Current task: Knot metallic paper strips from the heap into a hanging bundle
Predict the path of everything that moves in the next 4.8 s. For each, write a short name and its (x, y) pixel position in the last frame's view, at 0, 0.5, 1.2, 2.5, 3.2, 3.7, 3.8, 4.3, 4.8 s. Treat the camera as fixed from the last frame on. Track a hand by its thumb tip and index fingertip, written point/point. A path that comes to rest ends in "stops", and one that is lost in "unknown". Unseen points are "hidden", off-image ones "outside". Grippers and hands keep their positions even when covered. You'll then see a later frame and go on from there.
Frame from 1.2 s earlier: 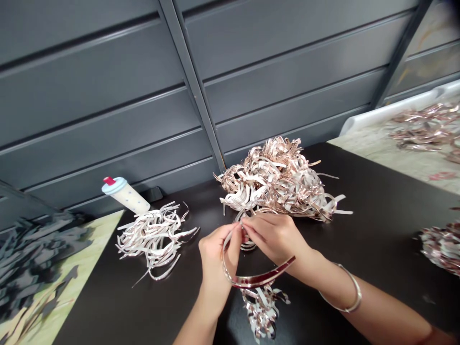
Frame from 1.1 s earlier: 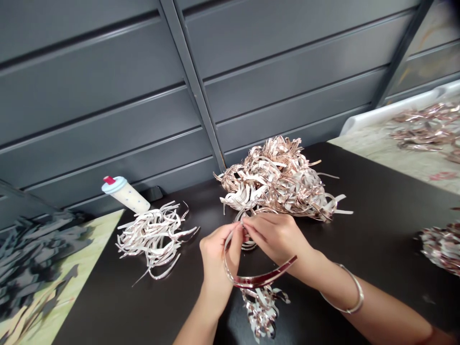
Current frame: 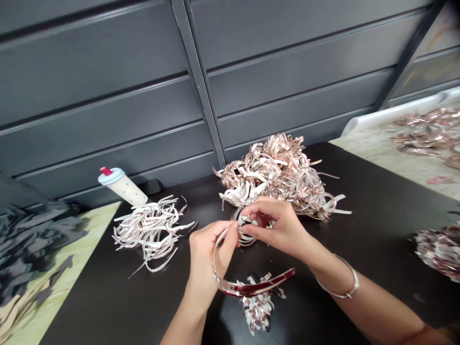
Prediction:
rose-gold and white metallic strip: (226, 287) (234, 209) (238, 203) (240, 215) (244, 219) (241, 209) (242, 211) (234, 213) (233, 212)
left hand: (237, 227)/(242, 231) (249, 226)/(241, 241) (246, 232)/(250, 243) (251, 230)/(253, 214) (250, 230)/(249, 213) (248, 234)/(250, 213) (250, 237)/(250, 214) (247, 230)/(244, 208) (246, 230)/(242, 214)
right hand: (243, 224)/(242, 221) (240, 231)/(246, 234) (267, 228)/(254, 231) (256, 227)/(253, 233) (277, 225)/(263, 224) (250, 227)/(261, 235) (252, 230)/(264, 238) (251, 226)/(243, 227) (263, 225)/(263, 236)

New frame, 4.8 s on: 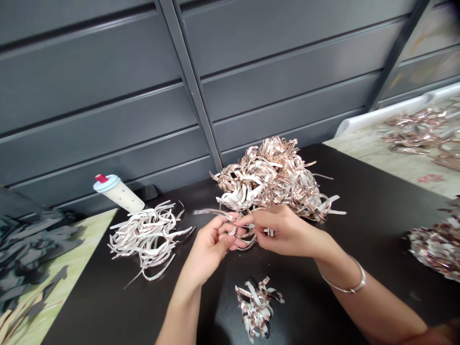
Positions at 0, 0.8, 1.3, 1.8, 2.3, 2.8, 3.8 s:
rose-gold and white metallic strip: (229, 217) (237, 229) (238, 231) (239, 232) (233, 227) (229, 226) (223, 235)
left hand: (242, 235)/(238, 219) (237, 237)/(243, 248) (234, 241)/(237, 248) (238, 237)/(244, 244) (237, 233)/(240, 234) (230, 230)/(241, 221) (229, 241)/(238, 243)
right hand: (259, 229)/(259, 240) (273, 218)/(275, 219) (235, 236)/(248, 230) (241, 226)/(245, 234) (245, 225)/(238, 224) (257, 228)/(241, 210) (250, 220)/(251, 204)

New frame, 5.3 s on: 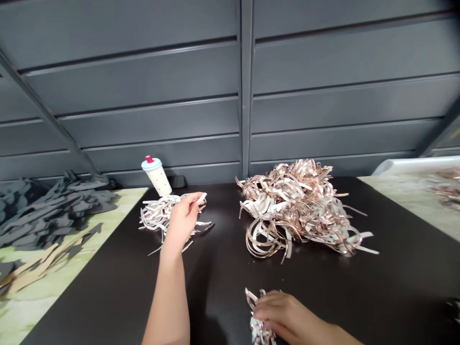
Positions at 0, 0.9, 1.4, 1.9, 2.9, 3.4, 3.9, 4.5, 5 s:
rose-gold and white metallic strip: hidden (282, 231) (258, 223) (254, 219) (262, 274) (257, 269) (269, 281) (267, 272) (252, 275)
left hand: (196, 202)/(203, 194) (245, 229)/(250, 227) (264, 231)/(261, 232) (245, 213)/(251, 213) (268, 233)/(269, 248) (266, 229)/(267, 242) (268, 234)/(266, 250) (267, 233)/(265, 248) (260, 231)/(261, 245)
right hand: (261, 326)/(255, 333) (284, 222)/(285, 231) (262, 230)/(261, 238) (269, 231)/(268, 239) (272, 229)/(273, 244) (268, 229)/(267, 239) (270, 229)/(273, 243) (269, 230)/(270, 243) (267, 229)/(265, 230)

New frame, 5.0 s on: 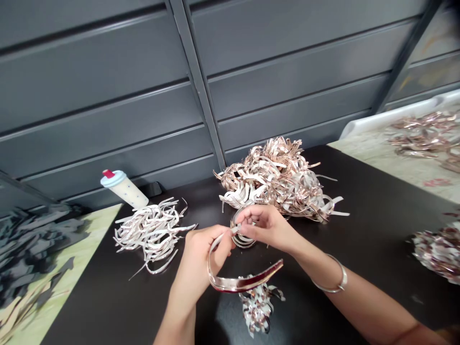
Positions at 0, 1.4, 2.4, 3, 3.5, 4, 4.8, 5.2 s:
rose-gold and white metallic strip: (226, 285) (233, 204) (228, 214) (219, 206) (218, 216) (222, 222) (234, 219) (232, 227)
left hand: (231, 233)/(235, 246) (238, 240)/(236, 260) (250, 239)/(243, 211) (243, 228)/(230, 208) (240, 242)/(232, 214) (239, 246)/(235, 232) (240, 233)/(239, 244) (238, 236)/(238, 249)
right hand: (238, 229)/(238, 228) (248, 254)/(248, 239) (242, 237)/(234, 235) (244, 233)/(224, 227) (262, 235)/(234, 224) (270, 227)/(251, 216) (237, 228)/(243, 235) (245, 225)/(236, 226)

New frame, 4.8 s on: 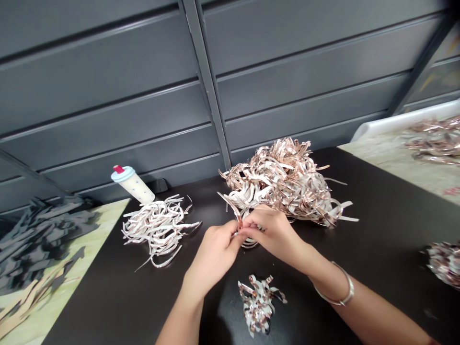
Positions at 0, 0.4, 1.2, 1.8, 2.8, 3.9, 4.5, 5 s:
rose-gold and white metallic strip: (238, 218) (237, 226) (233, 223) (231, 220) (240, 228) (214, 225) (195, 223) (152, 208)
left hand: (244, 233)/(243, 243) (241, 235)/(241, 248) (242, 233)/(242, 214) (237, 227)/(244, 220) (243, 233)/(254, 226) (235, 227)/(238, 233) (235, 250)/(240, 262) (178, 212)/(182, 213)
right hand: (241, 227)/(247, 234) (249, 224)/(240, 225) (258, 225)/(237, 218) (265, 232)/(233, 215) (251, 218)/(251, 228) (261, 229)/(253, 216) (268, 224)/(257, 207) (247, 299)/(237, 310)

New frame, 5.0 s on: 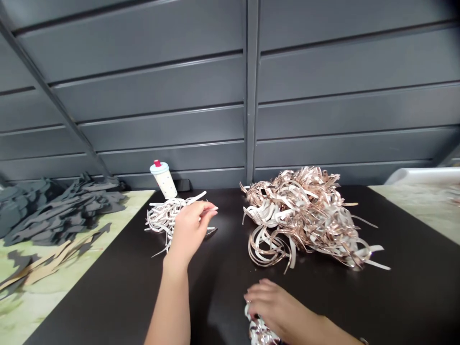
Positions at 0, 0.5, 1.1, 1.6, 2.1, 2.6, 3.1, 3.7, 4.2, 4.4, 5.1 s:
rose-gold and white metallic strip: hidden hidden hidden (264, 251) (250, 233) (239, 199) (240, 275) (272, 306) (274, 296) (275, 291) (271, 290)
left hand: (213, 209)/(214, 210) (192, 221)/(191, 221) (227, 234)/(228, 226) (253, 236)/(253, 247) (249, 225)/(246, 235) (250, 213)/(255, 215) (261, 232)/(259, 255) (269, 244)/(272, 257) (266, 241)/(270, 256) (268, 242)/(271, 258) (266, 240)/(266, 258)
right hand: (257, 312)/(245, 321) outside/(232, 310) (270, 261)/(272, 264) (270, 254)/(270, 258) (265, 247)/(262, 249) (271, 223)/(267, 223) (274, 232)/(264, 231) (275, 236)/(272, 251) (273, 237)/(268, 249) (273, 235)/(271, 248) (274, 235)/(271, 244)

